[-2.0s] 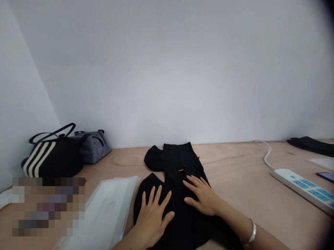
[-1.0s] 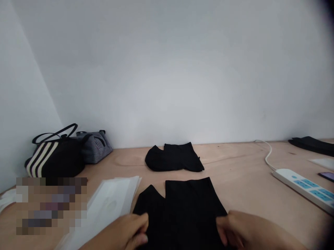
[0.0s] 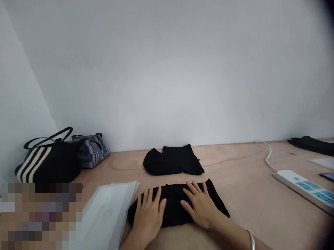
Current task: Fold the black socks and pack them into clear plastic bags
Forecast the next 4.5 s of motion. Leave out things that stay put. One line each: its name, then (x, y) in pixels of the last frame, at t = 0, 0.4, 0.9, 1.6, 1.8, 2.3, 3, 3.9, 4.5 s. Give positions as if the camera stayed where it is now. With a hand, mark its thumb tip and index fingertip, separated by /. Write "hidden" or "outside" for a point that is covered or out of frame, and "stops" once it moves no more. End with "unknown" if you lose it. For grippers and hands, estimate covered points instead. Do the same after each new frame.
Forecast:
black fabric sock: (177, 203) (181, 204) (182, 205) (188, 204) (184, 204) (174, 201) (177, 207) (178, 222) (192, 204)
left hand: (162, 201)/(160, 188) (146, 207)/(150, 191) (144, 195)/(142, 179) (187, 229)/(181, 199) (173, 235)/(159, 203) (163, 246)/(145, 209) (182, 240)/(174, 200) (170, 212)/(173, 199) (125, 204)/(123, 208)
right hand: (181, 203)/(181, 189) (171, 217)/(169, 194) (159, 223)/(159, 196) (209, 204)/(207, 181) (204, 192)/(204, 175) (161, 212)/(160, 189) (186, 229)/(177, 202) (182, 223)/(173, 205) (185, 229)/(180, 195)

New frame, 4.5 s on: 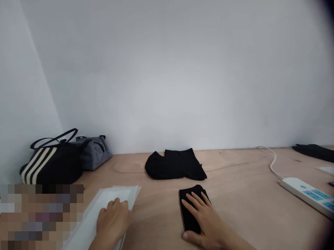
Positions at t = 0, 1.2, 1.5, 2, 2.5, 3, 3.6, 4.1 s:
black fabric sock: (195, 210) (192, 216) (192, 218) (185, 232) (181, 231) (181, 230) (180, 223) (180, 224)
clear plastic bag with logo: (106, 219) (164, 222) (162, 223) (168, 207) (170, 204) (173, 205) (175, 201) (177, 202)
left hand: (127, 207)/(125, 212) (174, 209)/(178, 213) (175, 202)/(180, 209) (180, 222)/(182, 221) outside/(184, 219) (172, 244)/(184, 221) (171, 235)/(181, 216) (172, 239)/(178, 218)
right hand: (188, 237)/(183, 200) (184, 224)/(177, 204) (177, 225)/(171, 205) (189, 248)/(186, 221) (190, 247)/(179, 214) (196, 237)/(186, 220) (198, 232)/(187, 218) (198, 228)/(192, 225)

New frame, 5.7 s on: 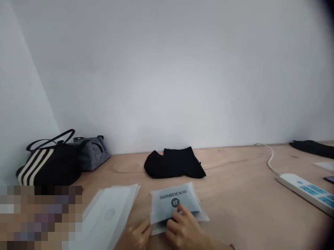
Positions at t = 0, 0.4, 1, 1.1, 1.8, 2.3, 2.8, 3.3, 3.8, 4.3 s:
black fabric sock: (176, 207) (180, 207) (180, 210) (181, 210) (249, 196) stops
clear plastic bag with logo: (176, 206) (180, 209) (180, 210) (181, 210) (250, 197) stops
black fabric sock: (174, 164) (174, 164) (174, 164) (174, 164) (174, 164) (174, 163) (177, 184) (180, 208) (178, 214) (183, 227)
right hand: (165, 231)/(171, 236) (201, 230)/(204, 228) (173, 237)/(164, 208) (170, 241)/(163, 210) (214, 182)/(220, 174) (192, 175)/(189, 175) (202, 205)/(203, 206) (192, 224)/(185, 198) outside (250, 247)/(229, 238)

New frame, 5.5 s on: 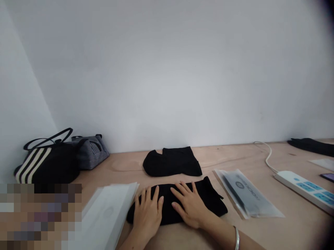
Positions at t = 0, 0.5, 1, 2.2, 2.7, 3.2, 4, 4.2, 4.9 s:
black fabric sock: (177, 203) (184, 203) (184, 201) (172, 200) (175, 204) (172, 203) (180, 217) (178, 218) (193, 205)
left hand: (161, 199)/(158, 187) (153, 205)/(153, 190) (155, 194)/(152, 179) (166, 234)/(153, 201) (170, 226)/(167, 192) (172, 219)/(173, 199) (167, 208)/(170, 195) (170, 216)/(172, 200) (134, 201)/(133, 208)
right hand: (174, 205)/(170, 189) (180, 216)/(176, 195) (161, 216)/(159, 193) (160, 196)/(160, 183) (186, 229)/(176, 195) (187, 224)/(173, 199) (184, 200)/(180, 194) (177, 230)/(168, 207) (195, 235)/(183, 197)

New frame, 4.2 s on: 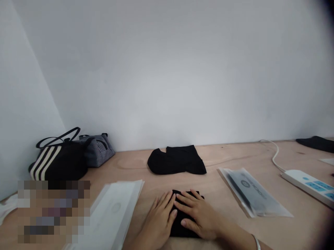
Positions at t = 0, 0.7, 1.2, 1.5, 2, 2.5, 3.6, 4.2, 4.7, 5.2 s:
black fabric sock: (184, 214) (199, 202) (199, 194) (192, 205) (193, 205) (186, 225) (182, 214) (181, 205) (179, 198) (182, 200)
clear plastic bag with logo: (114, 212) (119, 211) (165, 211) (164, 212) (163, 212) (170, 201) (176, 195) (178, 198) (179, 198) (182, 201)
left hand: (175, 212)/(177, 196) (140, 197)/(139, 203) (178, 200)/(180, 207) (176, 200)/(179, 206) (175, 197)/(178, 204) (182, 209)/(187, 209) (174, 222)/(182, 207) (166, 217)/(179, 211) (165, 219)/(179, 207) (152, 222)/(159, 225)
right hand: (183, 225)/(174, 203) (201, 230)/(188, 194) (191, 201)/(189, 185) (186, 208)/(179, 194) (183, 216)/(177, 199) (185, 229)/(182, 210) (195, 220)/(185, 205) (200, 210)/(190, 208) (200, 206)/(195, 206) (163, 231)/(166, 221)

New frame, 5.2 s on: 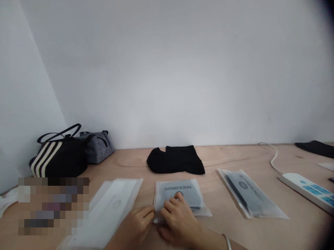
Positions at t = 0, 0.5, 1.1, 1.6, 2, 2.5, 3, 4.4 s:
black fabric sock: (180, 198) (177, 196) (177, 199) (178, 197) (183, 196) (205, 175) (251, 187) (251, 187)
clear plastic bag with logo: (180, 199) (177, 197) (177, 199) (178, 197) (183, 196) (205, 175) (252, 187) (252, 187)
black fabric sock: (176, 160) (176, 160) (176, 160) (176, 160) (176, 160) (176, 160) (176, 160) (180, 202)
left hand: (150, 218)/(157, 221) (152, 215)/(157, 223) (179, 205)/(176, 189) (170, 199)/(169, 188) (155, 191)/(149, 184) (163, 198)/(157, 189) (165, 195)/(159, 187) (174, 220)/(171, 198)
right hand: (161, 227)/(164, 218) (189, 218)/(191, 223) (182, 213)/(176, 189) (182, 227)/(174, 192) (193, 215)/(176, 197) (210, 189)/(196, 173) (211, 178)/(209, 175) (190, 214)/(185, 192)

